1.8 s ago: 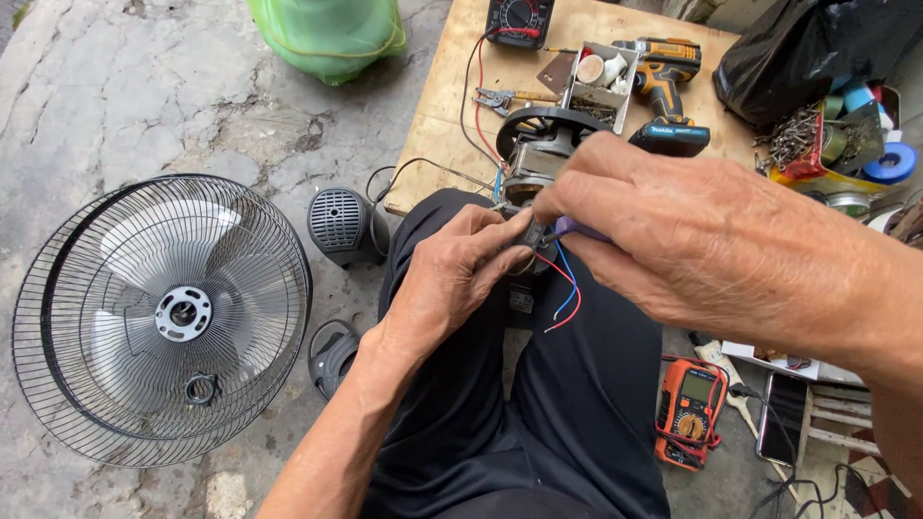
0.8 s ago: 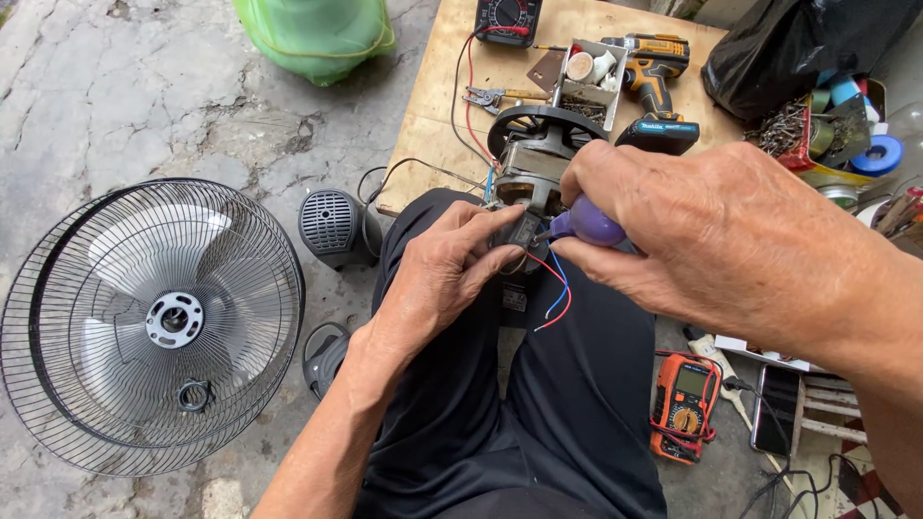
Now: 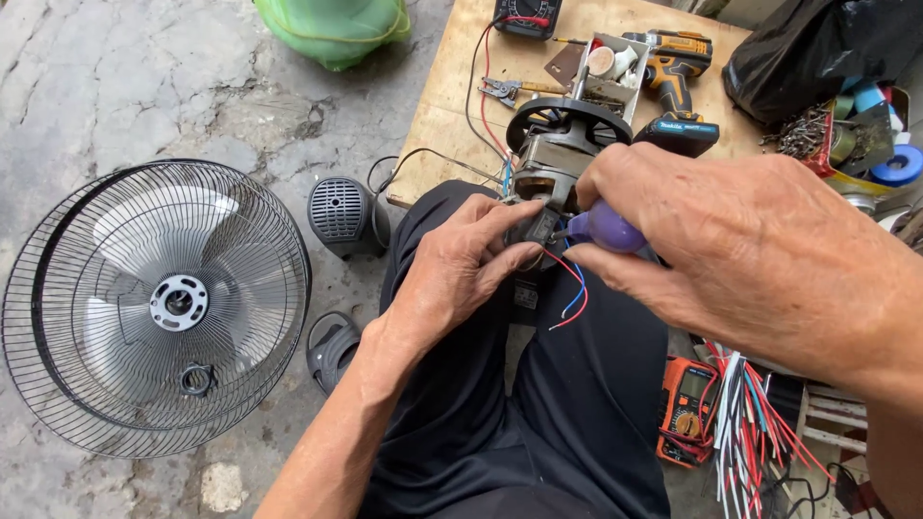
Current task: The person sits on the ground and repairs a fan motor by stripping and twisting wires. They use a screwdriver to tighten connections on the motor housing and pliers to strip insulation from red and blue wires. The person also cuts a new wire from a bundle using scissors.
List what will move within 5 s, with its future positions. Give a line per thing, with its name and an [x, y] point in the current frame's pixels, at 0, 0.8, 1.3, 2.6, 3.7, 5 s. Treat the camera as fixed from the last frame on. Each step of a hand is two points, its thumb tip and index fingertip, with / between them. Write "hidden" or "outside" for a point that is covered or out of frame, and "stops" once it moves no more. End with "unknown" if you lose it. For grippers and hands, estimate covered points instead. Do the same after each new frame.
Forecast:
metal fan motor with wires: [554, 164] [556, 167] [562, 168] [594, 151] stops
purple-handled screwdriver: [600, 228] [604, 222] [628, 228] [672, 133] hidden hidden
left hand: [536, 253]/[540, 203] [537, 254]/[543, 206] [536, 258]/[541, 210] [615, 258]/[608, 256] [579, 210]/[578, 188] [579, 209]/[588, 194]
right hand: [580, 260]/[617, 215] [584, 253]/[628, 203] [607, 254]/[635, 204] [607, 215]/[609, 203] [597, 242]/[597, 244] [634, 210]/[633, 189]

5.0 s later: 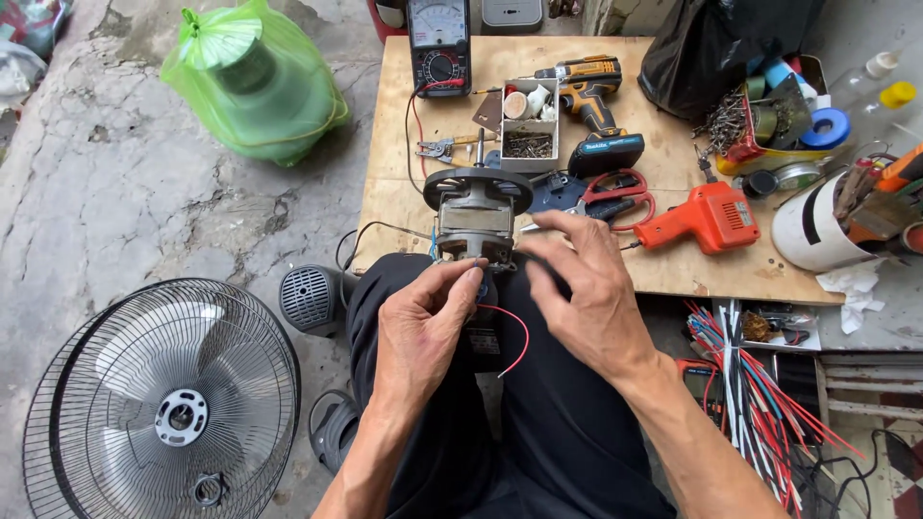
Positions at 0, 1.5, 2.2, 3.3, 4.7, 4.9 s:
left hand: [476, 275]/[483, 258] [470, 271]/[487, 267] [482, 270]/[485, 252] [472, 265]/[488, 270] [521, 272]/[531, 263] [526, 269]/[532, 257]
right hand: [530, 262]/[519, 246] [524, 226]/[512, 229] [502, 269]/[502, 262] [498, 268]/[498, 267] [532, 256]/[534, 257] [543, 260]/[544, 265]

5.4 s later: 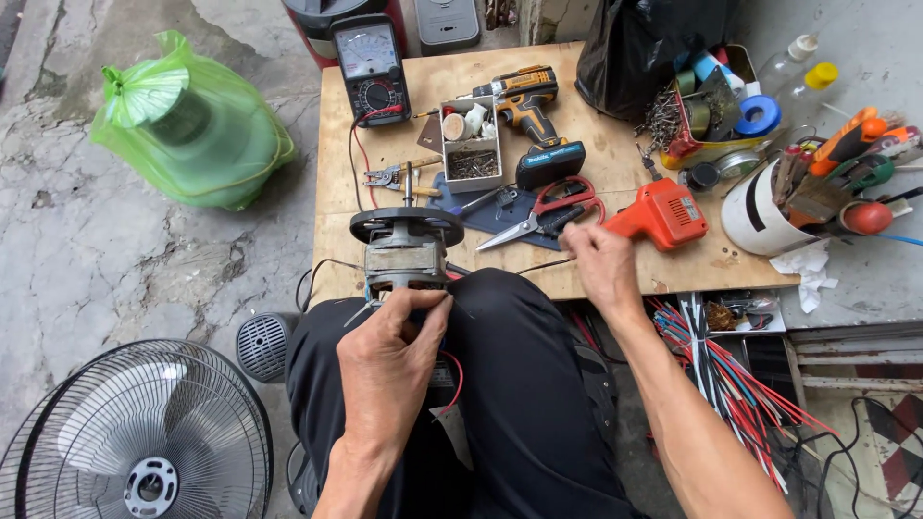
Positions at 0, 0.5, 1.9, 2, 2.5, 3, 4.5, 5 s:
metal fan motor with wires: [404, 259] [406, 258] [375, 252] [375, 252] [365, 254] [367, 246] [383, 261] [383, 259]
yellow-handled wire stripper pliers: [395, 177] [395, 177] [390, 180] [393, 181] [390, 187] [392, 186] [498, 311] [497, 307]
left hand: [447, 305]/[446, 305] [446, 307]/[442, 305] [418, 291]/[413, 293] [419, 290]/[412, 284] [408, 290]/[403, 279] [410, 281]/[407, 273] [428, 301]/[428, 286] [428, 300]/[430, 288]
right hand: [567, 231]/[560, 248] [562, 227]/[559, 202] [413, 192]/[392, 163] [406, 187]/[410, 174] [406, 184]/[406, 179] [394, 200]/[401, 177] [499, 337]/[489, 274] [501, 334]/[488, 271]

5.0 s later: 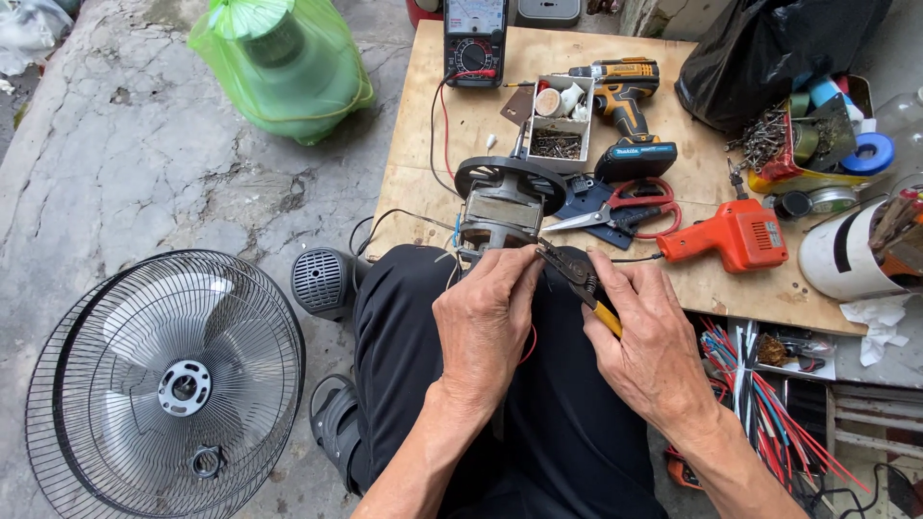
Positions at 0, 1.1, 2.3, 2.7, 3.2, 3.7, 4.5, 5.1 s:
yellow-handled wire stripper pliers: [584, 285] [589, 291] [594, 296] [592, 299] [594, 297] [591, 289] [656, 253] [598, 255]
left hand: [539, 261]/[542, 249] [538, 261]/[542, 253] [545, 263]/[548, 259] [543, 263]/[546, 262] [543, 264]/[546, 263] [536, 265]/[550, 261] [530, 264]/[545, 267] [529, 269]/[528, 270]
right hand: [589, 312]/[594, 246] [586, 307]/[597, 264] [586, 310]/[604, 275] [580, 319]/[600, 276] [589, 313]/[604, 279] [600, 302]/[595, 268] [640, 268]/[621, 310] [555, 297]/[574, 278]

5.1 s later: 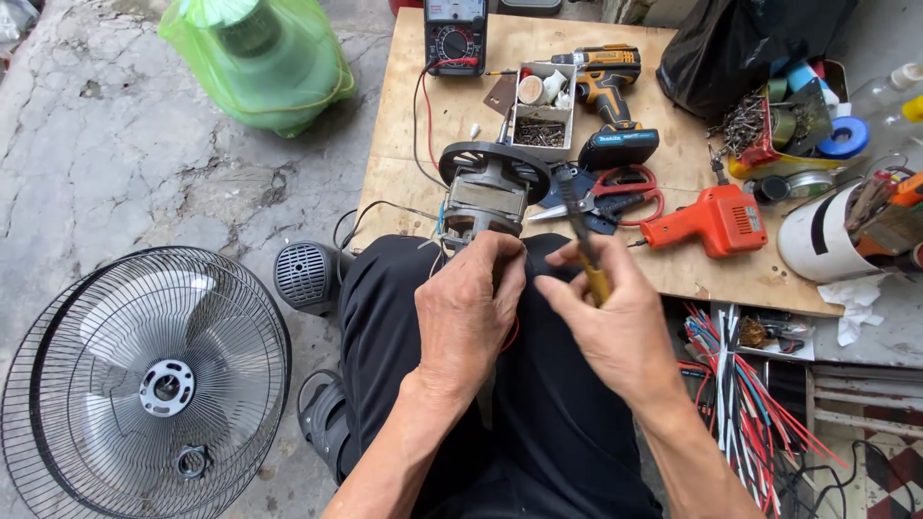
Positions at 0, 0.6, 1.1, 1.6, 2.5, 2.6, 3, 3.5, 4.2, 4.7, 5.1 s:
yellow-handled wire stripper pliers: [583, 239] [581, 224] [607, 247] [584, 276] stops
left hand: [515, 255]/[513, 256] [529, 253]/[535, 245] [532, 246]/[531, 247] [529, 244]/[531, 235] [528, 245]/[531, 238] [527, 246]/[530, 236] [531, 248]/[535, 245] stops
right hand: [541, 283]/[560, 264] [552, 243]/[559, 222] [587, 263]/[609, 241] [571, 297]/[595, 266] [567, 299]/[591, 268] [566, 299]/[589, 271] [564, 289]/[590, 277] [560, 286]/[590, 276] [561, 288]/[589, 279] [570, 286]/[599, 276] [567, 289]/[594, 284]

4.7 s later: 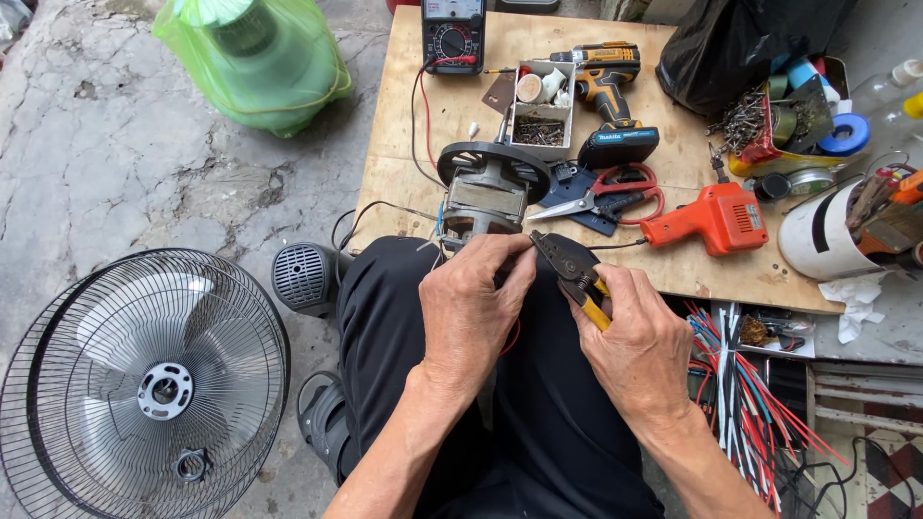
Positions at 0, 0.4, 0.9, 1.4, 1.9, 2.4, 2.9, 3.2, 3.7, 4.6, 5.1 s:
yellow-handled wire stripper pliers: [578, 280] [578, 282] [580, 282] [574, 278] [574, 279] [573, 279] [573, 278] [573, 278] [575, 278] [659, 286] [691, 200]
right hand: [567, 287]/[596, 276] [564, 290]/[592, 285] [571, 292]/[590, 288] [556, 285]/[589, 277] [558, 286]/[591, 277] [553, 284]/[592, 269] [551, 287]/[588, 270] [554, 287]/[588, 271] [560, 284]/[586, 279] [642, 301]/[665, 293] [672, 224]/[714, 196]

